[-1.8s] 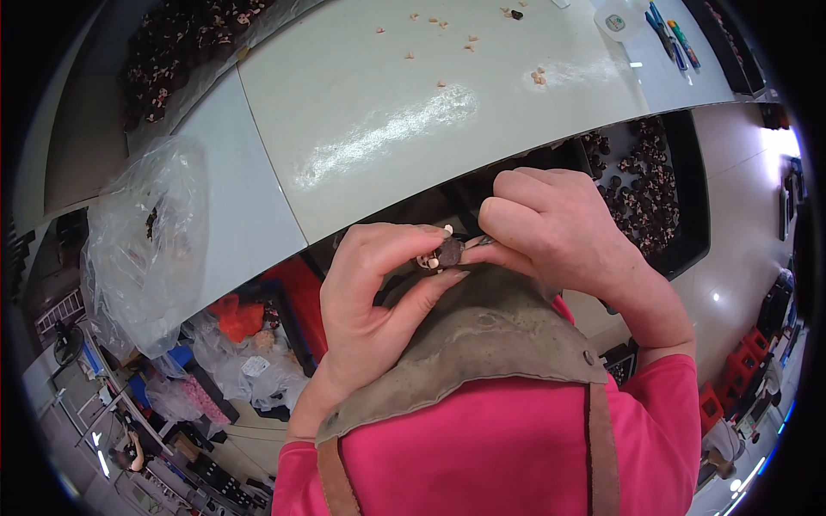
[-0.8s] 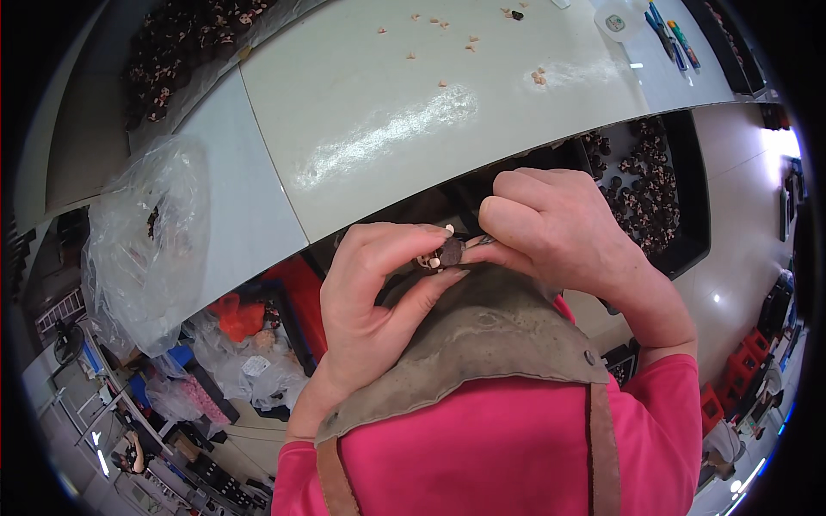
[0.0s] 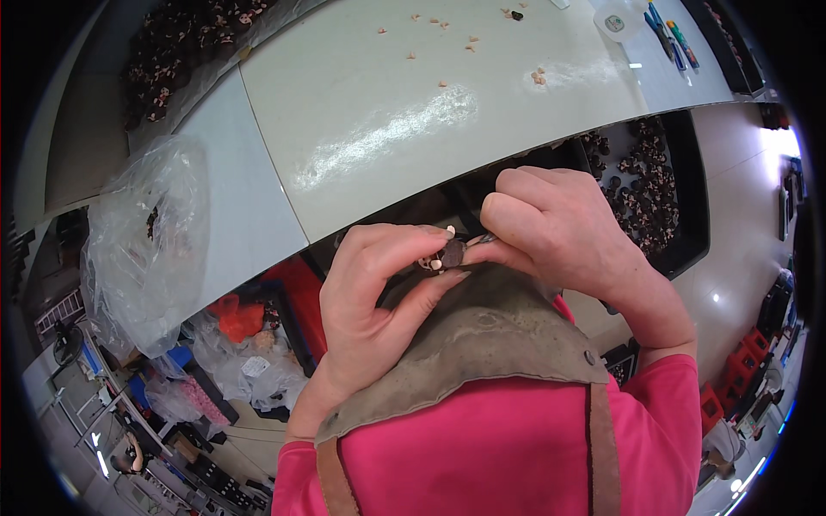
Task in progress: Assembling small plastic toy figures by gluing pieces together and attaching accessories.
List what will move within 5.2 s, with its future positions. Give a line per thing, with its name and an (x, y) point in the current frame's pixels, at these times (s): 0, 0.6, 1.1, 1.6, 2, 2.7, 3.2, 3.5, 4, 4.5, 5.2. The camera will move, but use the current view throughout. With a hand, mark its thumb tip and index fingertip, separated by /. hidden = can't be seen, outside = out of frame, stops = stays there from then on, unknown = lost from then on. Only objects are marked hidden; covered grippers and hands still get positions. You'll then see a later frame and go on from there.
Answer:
small brown plastic toy figure: (445, 254) (445, 255) (437, 249) (439, 247) (437, 256) (439, 269) (438, 271) (437, 270) (439, 271) (439, 272) (449, 264)
small metal trimming knife: (484, 239) (483, 239) (509, 204) (491, 211) (488, 232) (473, 257) (469, 260) (470, 259) (474, 259) (473, 262) (487, 243)
left hand: (450, 278)/(438, 240) (449, 279)/(438, 242) (455, 281)/(427, 229) (454, 274)/(429, 226) (455, 279)/(433, 226) (458, 284)/(427, 243) (456, 283)/(428, 244) (456, 281)/(431, 242) stops
right hand: (472, 260)/(516, 225) (471, 259)/(516, 227) (473, 248)/(494, 227) (461, 236)/(464, 224) (485, 239)/(478, 235) (457, 273)/(472, 256) (456, 276)/(480, 258) (456, 273)/(477, 255) (454, 275)/(481, 257) (454, 273)/(480, 258) (454, 291)/(462, 237)

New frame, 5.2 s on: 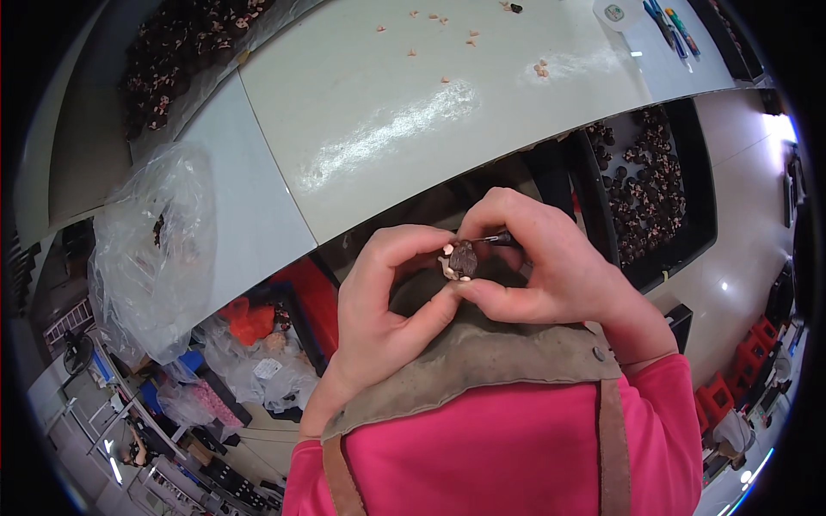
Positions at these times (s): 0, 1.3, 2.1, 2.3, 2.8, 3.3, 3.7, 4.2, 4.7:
left hand: (461, 291)/(446, 238) (458, 278)/(448, 239) stops
right hand: (465, 288)/(472, 233) (475, 261)/(502, 233) unknown

